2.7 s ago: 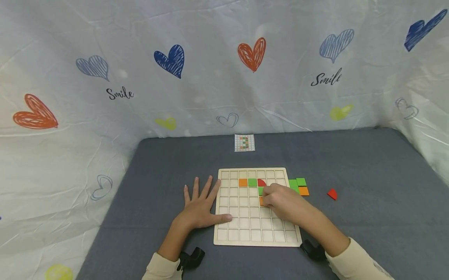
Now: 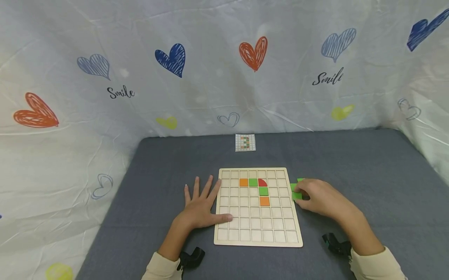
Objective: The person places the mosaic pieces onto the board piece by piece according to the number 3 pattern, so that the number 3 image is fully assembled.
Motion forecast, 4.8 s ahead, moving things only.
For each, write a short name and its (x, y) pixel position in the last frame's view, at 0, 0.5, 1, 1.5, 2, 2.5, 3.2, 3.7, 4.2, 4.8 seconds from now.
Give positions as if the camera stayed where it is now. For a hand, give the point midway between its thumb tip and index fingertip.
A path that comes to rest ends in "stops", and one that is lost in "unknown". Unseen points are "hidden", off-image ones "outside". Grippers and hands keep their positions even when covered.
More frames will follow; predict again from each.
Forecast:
green square tile: (297, 196) (284, 197) (268, 199) (258, 203) (253, 204) stops
right hand: (295, 200) (284, 199) (268, 201) (260, 206) (253, 207) (252, 207) (256, 207) (290, 190) stops

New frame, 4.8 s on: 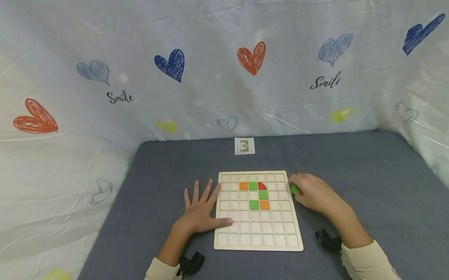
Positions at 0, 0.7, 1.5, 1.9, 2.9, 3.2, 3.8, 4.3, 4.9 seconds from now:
green square tile: (295, 190) (282, 202) (276, 208) (270, 215) (265, 217) stops
right hand: (290, 189) (280, 204) (275, 210) (270, 217) (264, 219) (271, 215) (322, 199) (330, 201) (327, 204)

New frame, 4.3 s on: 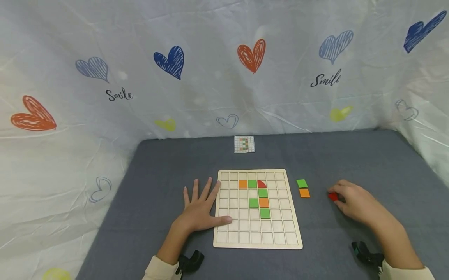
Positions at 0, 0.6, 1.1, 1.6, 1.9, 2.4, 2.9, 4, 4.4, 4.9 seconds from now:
red quarter-circle tile: (333, 197) (332, 198) (312, 204) (294, 214) (284, 222) (271, 228) (264, 227) stops
right hand: (329, 200) (327, 202) (308, 207) (291, 219) (281, 225) (270, 233) (264, 231) (264, 231) (267, 212) (299, 191)

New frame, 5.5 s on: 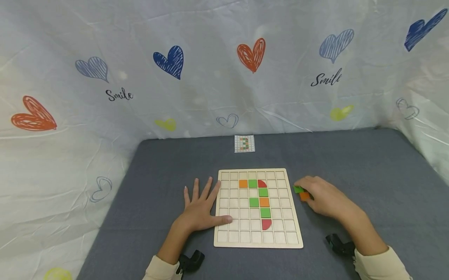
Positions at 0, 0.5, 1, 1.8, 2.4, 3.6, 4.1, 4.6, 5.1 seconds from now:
green square tile: (299, 189) (297, 197) (298, 200) (271, 219) (255, 228) stops
orange square tile: (305, 196) hidden hidden (310, 204) (310, 204) (310, 204) (310, 205) (309, 207) hidden
right hand: (298, 192) (294, 198) (296, 201) (271, 220) (260, 228) (257, 231) (294, 209) (305, 209) unknown

